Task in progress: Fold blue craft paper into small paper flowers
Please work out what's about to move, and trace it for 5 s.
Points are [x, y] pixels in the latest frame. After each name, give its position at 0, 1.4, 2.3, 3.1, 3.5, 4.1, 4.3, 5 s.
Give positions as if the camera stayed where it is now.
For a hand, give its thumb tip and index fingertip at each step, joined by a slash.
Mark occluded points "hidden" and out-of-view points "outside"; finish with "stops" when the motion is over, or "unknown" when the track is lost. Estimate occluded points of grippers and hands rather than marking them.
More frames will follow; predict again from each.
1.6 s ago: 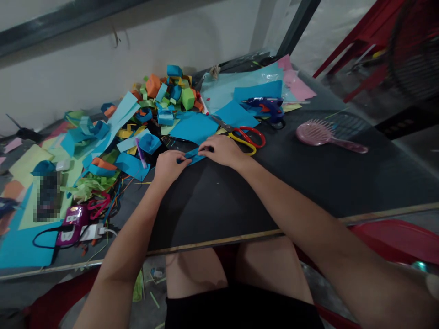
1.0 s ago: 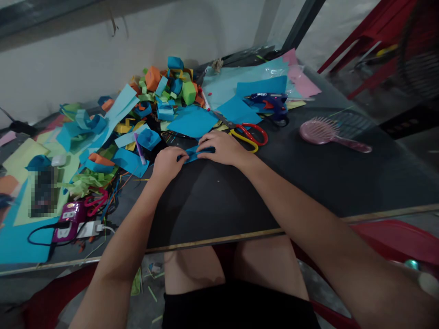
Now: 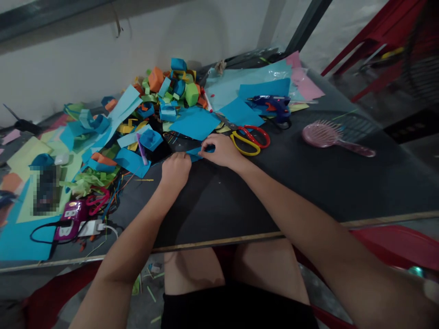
left hand: [184, 161]/[187, 159] [201, 165]/[195, 153] [197, 168]/[191, 162] [208, 172]/[197, 161] [205, 172]/[184, 164] [185, 154]/[188, 151] [187, 156]/[188, 152] [192, 160]/[192, 152]

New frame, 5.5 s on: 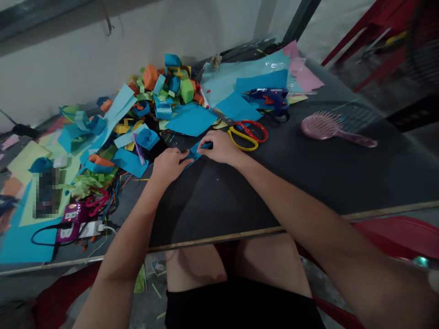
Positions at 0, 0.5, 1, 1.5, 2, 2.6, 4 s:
left hand: [190, 160]/[189, 153] [187, 168]/[190, 153] [185, 168]/[192, 155] [185, 168]/[194, 159] [186, 168]/[193, 159] [185, 168]/[193, 159] [190, 156]/[187, 151]
right hand: [197, 150]/[199, 150] [197, 150]/[198, 149] [200, 147]/[197, 145] [205, 142]/[199, 144] [193, 155]/[201, 121] [210, 134]/[218, 109] [199, 149]/[186, 148]

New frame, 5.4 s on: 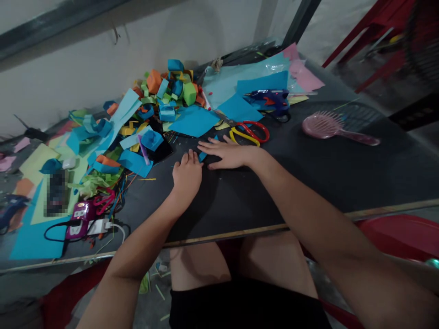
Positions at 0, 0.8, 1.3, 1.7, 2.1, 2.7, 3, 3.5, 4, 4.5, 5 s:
folded blue paper strip: [201, 156] [196, 146] [195, 144] [198, 140] [198, 140] [196, 142] [196, 151] [192, 147] [194, 141] [184, 141] [185, 139]
left hand: [200, 164]/[196, 153] [188, 146]/[187, 147] [184, 142]/[182, 144] [186, 143]/[186, 140] [187, 144]/[186, 141] [185, 143]/[182, 143] [195, 151]/[193, 150] [187, 143]/[184, 143] [185, 140]/[182, 137] [184, 137]/[184, 141] [184, 139]/[179, 139]
right hand: [207, 166]/[195, 149] [205, 143]/[202, 146] [205, 140]/[201, 142] [208, 135]/[204, 137] [209, 136]/[203, 137] [208, 138]/[203, 138] [200, 150]/[196, 151] [200, 147]/[200, 152] [198, 146]/[199, 154] [196, 160]/[201, 163] [205, 138]/[200, 136]

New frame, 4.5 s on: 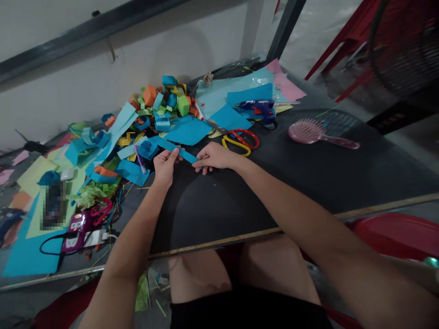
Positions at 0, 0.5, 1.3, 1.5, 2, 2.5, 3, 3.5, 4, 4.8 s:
folded blue paper strip: [180, 151] [181, 148] [189, 161] [191, 160] [186, 168] [189, 170] [190, 160] [196, 154] [205, 142] [203, 141]
left hand: [180, 147]/[180, 150] [179, 149]/[174, 148] [192, 162]/[194, 162] [176, 152]/[185, 150] [196, 162]/[197, 167] [198, 164]/[197, 170] [195, 155]/[196, 166] [198, 160]/[197, 169] [198, 159]/[201, 167] [193, 157]/[196, 161]
right hand: [192, 168]/[197, 171] [199, 147]/[195, 145] [191, 143]/[198, 150] [190, 144]/[198, 153] [187, 152]/[197, 161] [187, 151]/[190, 159] [192, 139]/[201, 154] [203, 130]/[207, 142] [217, 116]/[219, 131] [216, 115]/[219, 128]

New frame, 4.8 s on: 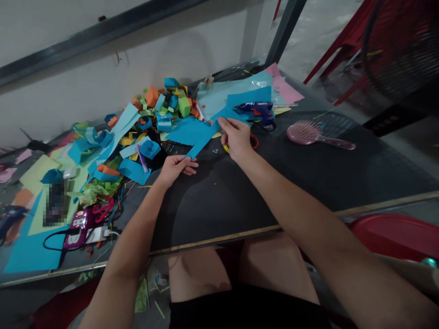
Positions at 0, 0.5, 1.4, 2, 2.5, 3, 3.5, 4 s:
folded blue paper strip: [203, 141] [191, 160] [189, 163] [190, 161] [192, 157] [192, 157] [193, 151] [192, 146]
right hand: [217, 116]/[219, 128] [194, 140]/[196, 147] [196, 139]/[193, 142] [198, 136]/[194, 140] [201, 133]/[197, 138] [199, 135]/[197, 141] [198, 134]/[200, 142] [201, 122]/[197, 130]

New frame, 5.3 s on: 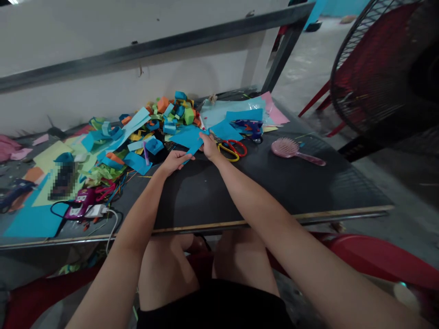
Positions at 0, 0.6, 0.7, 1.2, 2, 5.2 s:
folded blue paper strip: [193, 150] [195, 153] [198, 150] [196, 147] [196, 143] [200, 136]
left hand: [194, 154]/[194, 159] [201, 154]/[201, 162] [204, 147]/[202, 156] [204, 146]/[198, 150] [205, 150]/[200, 155] [199, 153]/[196, 147]

